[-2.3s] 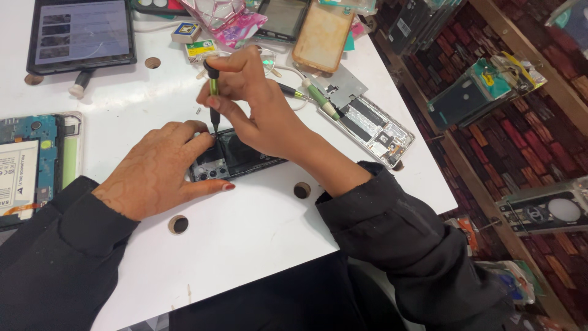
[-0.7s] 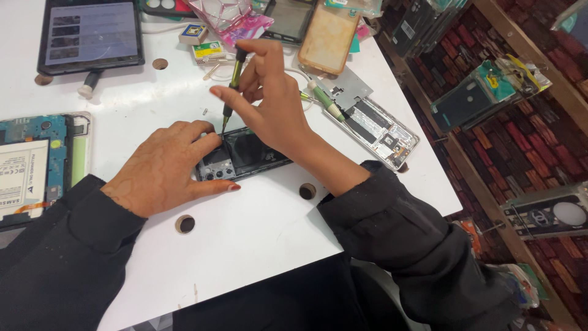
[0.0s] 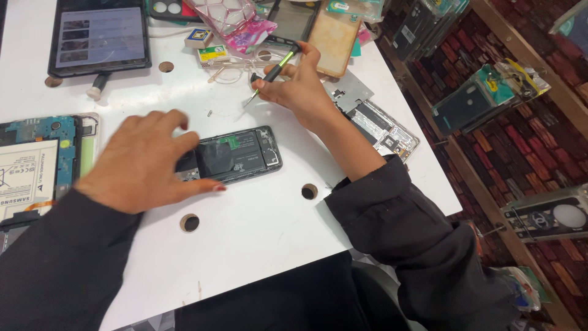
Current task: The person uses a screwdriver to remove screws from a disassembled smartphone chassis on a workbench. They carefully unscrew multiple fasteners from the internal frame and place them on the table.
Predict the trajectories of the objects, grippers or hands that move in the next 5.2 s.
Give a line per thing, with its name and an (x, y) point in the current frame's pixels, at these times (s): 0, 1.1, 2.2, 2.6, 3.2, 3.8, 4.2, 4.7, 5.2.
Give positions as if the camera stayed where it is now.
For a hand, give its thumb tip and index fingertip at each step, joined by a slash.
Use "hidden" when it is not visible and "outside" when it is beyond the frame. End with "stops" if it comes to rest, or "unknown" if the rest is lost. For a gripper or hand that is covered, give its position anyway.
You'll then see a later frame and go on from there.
black and green precision screwdriver: (275, 72) (263, 63) (233, 94) (237, 108) (243, 112) (242, 106) (239, 100) stops
opened black smartphone chassis: (225, 157) (209, 157) (200, 159) stops
left hand: (215, 190)/(191, 147) (218, 181)/(227, 140) (219, 184)/(233, 147) (220, 184)/(234, 150) (220, 186)/(236, 154) (219, 186)/(237, 152) stops
right hand: (259, 83)/(296, 45) (245, 103)/(271, 21) (232, 138)/(226, 54) (239, 122)/(237, 83) (247, 122)/(246, 87) (241, 127)/(244, 81) (242, 129)/(241, 77) (251, 123)/(235, 72) (250, 123)/(240, 66)

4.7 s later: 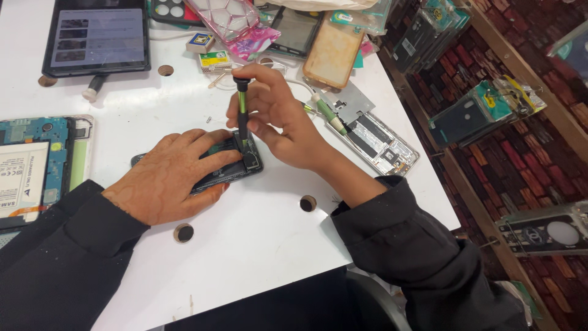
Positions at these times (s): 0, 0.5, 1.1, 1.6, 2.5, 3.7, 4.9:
right hand: (254, 129)/(240, 78) (252, 129)/(246, 72) (248, 127)/(241, 72) (245, 130)/(241, 77) (253, 131)/(240, 79) (237, 135)/(237, 84) (255, 134)/(247, 88)

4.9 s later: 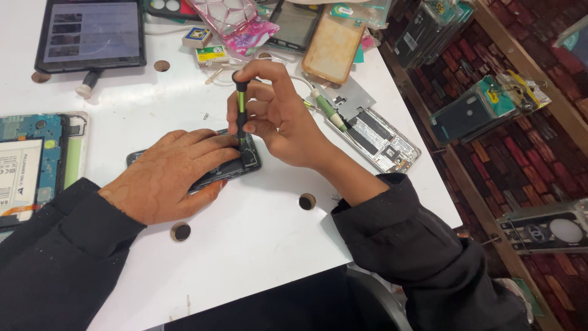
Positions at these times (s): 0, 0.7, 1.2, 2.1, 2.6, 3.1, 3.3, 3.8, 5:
black and green precision screwdriver: (242, 108) (247, 100) (217, 111) (222, 103) (217, 105) (217, 110) (218, 109) (220, 105) (224, 97)
opened black smartphone chassis: (196, 161) (202, 162) (245, 158) stops
left hand: (217, 187)/(235, 156) (173, 210)/(161, 146) (208, 204)/(201, 138) (205, 204)/(196, 145) (209, 204)/(208, 140) (210, 206)/(213, 142) (211, 207)/(213, 143) (210, 166)/(210, 136) (214, 169)/(210, 163)
right hand: (254, 131)/(244, 83) (252, 125)/(254, 76) (215, 135)/(219, 77) (222, 136)/(230, 71) (219, 137)/(221, 73) (226, 126)/(219, 78) (227, 125)/(222, 78) (227, 125)/(228, 81) (225, 118)/(243, 69)

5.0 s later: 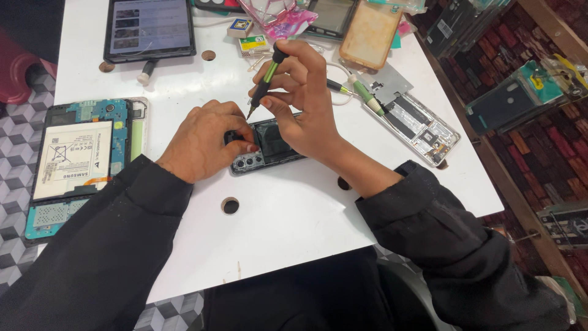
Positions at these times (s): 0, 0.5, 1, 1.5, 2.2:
black and green precision screwdriver: (266, 80) (263, 83) (234, 97) (234, 98) (235, 104)
left hand: (252, 151)/(248, 145) (223, 119)/(220, 121) (199, 112)/(186, 116) (200, 114)/(195, 113) (235, 149)/(229, 126)
right hand: (264, 101)/(286, 51) (263, 104)/(282, 50) (238, 120)/(241, 68) (238, 120)/(240, 67) (244, 115)/(239, 73)

